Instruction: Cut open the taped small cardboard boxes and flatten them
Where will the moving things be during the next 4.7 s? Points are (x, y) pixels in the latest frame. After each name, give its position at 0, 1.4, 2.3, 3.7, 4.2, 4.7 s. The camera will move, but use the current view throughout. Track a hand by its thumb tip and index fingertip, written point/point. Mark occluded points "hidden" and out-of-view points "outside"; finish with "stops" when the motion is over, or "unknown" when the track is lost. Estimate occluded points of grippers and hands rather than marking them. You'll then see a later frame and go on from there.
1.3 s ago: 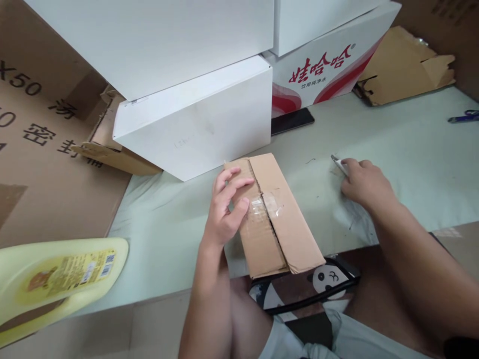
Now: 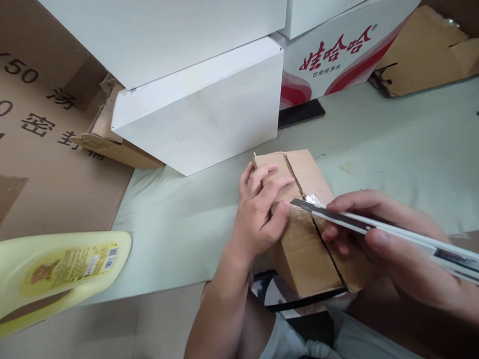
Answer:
white utility knife: (393, 236) (365, 244) (371, 261) (383, 276) (392, 277) (401, 277)
left hand: (290, 201)/(294, 184) (283, 200)/(290, 185) (281, 201)/(289, 187) stops
right hand: (356, 227)/(326, 213) (338, 242)/(318, 234) (320, 226)/(321, 227) (336, 242)/(341, 259) unknown

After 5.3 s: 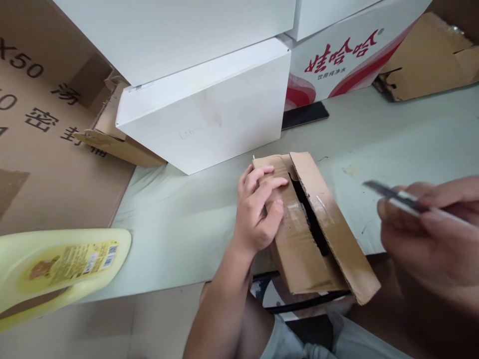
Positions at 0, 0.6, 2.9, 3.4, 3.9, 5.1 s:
small brown cardboard box: (311, 225) (309, 225) hidden (265, 164) (280, 162) (293, 195)
white utility knife: (423, 209) (355, 189) (325, 195) stops
right hand: (395, 198)/(416, 212) (329, 179)/(329, 174) (321, 183)/(308, 175) (342, 193)/(311, 173) (336, 173)/(339, 173) (372, 162)/(369, 172)

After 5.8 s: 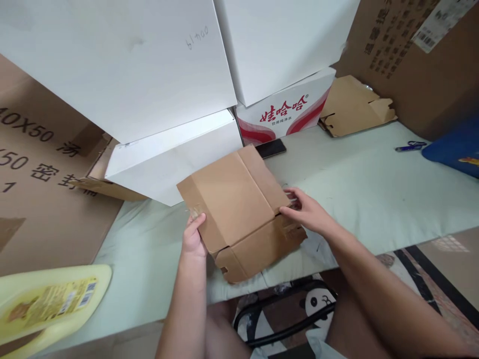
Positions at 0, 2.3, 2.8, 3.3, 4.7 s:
small brown cardboard box: (241, 211) (357, 108) stops
flat white box: (176, 153) (185, 154) (188, 151) (192, 148) (188, 153)
left hand: (210, 213)/(205, 208) (175, 179)/(149, 182) unknown
right hand: (277, 210)/(277, 200) (276, 217)/(271, 214) (278, 217)/(273, 215) (271, 220)/(266, 218) (268, 224)/(263, 223)

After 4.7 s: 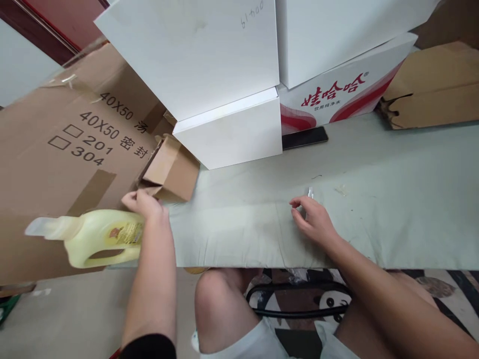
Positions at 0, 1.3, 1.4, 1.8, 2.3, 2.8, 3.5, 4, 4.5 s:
white utility knife: (309, 199) (309, 199) (309, 199) (309, 199) (309, 199) (309, 199) (312, 209) (319, 196) (320, 190)
small brown cardboard box with torn flap: hidden (248, 194) (252, 196) (261, 192) (259, 189) (263, 191) (227, 173) (249, 179) (275, 185)
right hand: (294, 209)/(289, 207) (294, 207)/(299, 189) (297, 204)/(308, 181) (301, 191)/(315, 163) (302, 193)/(306, 165) (300, 198)/(302, 177) (307, 206)/(311, 192) (318, 199)/(311, 186) (309, 196)/(303, 187)

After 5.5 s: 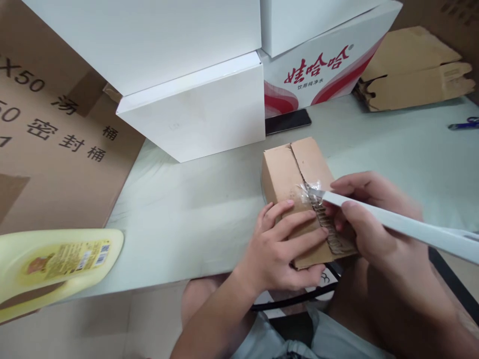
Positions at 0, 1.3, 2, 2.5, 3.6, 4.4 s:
white utility knife: (400, 224) hidden (297, 177) stops
small brown cardboard box with torn flap: (305, 199) (304, 199) (247, 186) (233, 183) (255, 186) (241, 184)
left hand: (319, 266)/(325, 234) (311, 261)/(302, 227) (210, 209)/(217, 206) (183, 206)/(189, 218) (206, 204)/(211, 206) (190, 201)/(203, 209)

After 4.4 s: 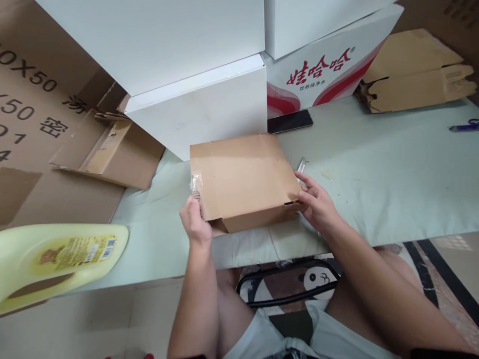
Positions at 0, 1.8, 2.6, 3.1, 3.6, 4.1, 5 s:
small brown cardboard box with torn flap: (243, 182) (266, 225) (252, 165) outside (417, 55) (417, 55) hidden
small open-topped brown cardboard box: (116, 152) (116, 152) (116, 152) (116, 152) (116, 152) (116, 152) (134, 160)
left hand: (194, 197)/(207, 206) (209, 193)/(216, 194) (205, 186)/(201, 178) (235, 195)/(220, 209) (233, 193)/(218, 207) (209, 201)/(192, 217) (198, 208)/(180, 226)
right hand: (294, 191)/(291, 174) (293, 194)/(292, 176) (308, 206)/(297, 193) outside (440, 83)/(432, 110) (246, 187)/(255, 195) (119, 201)/(116, 194)

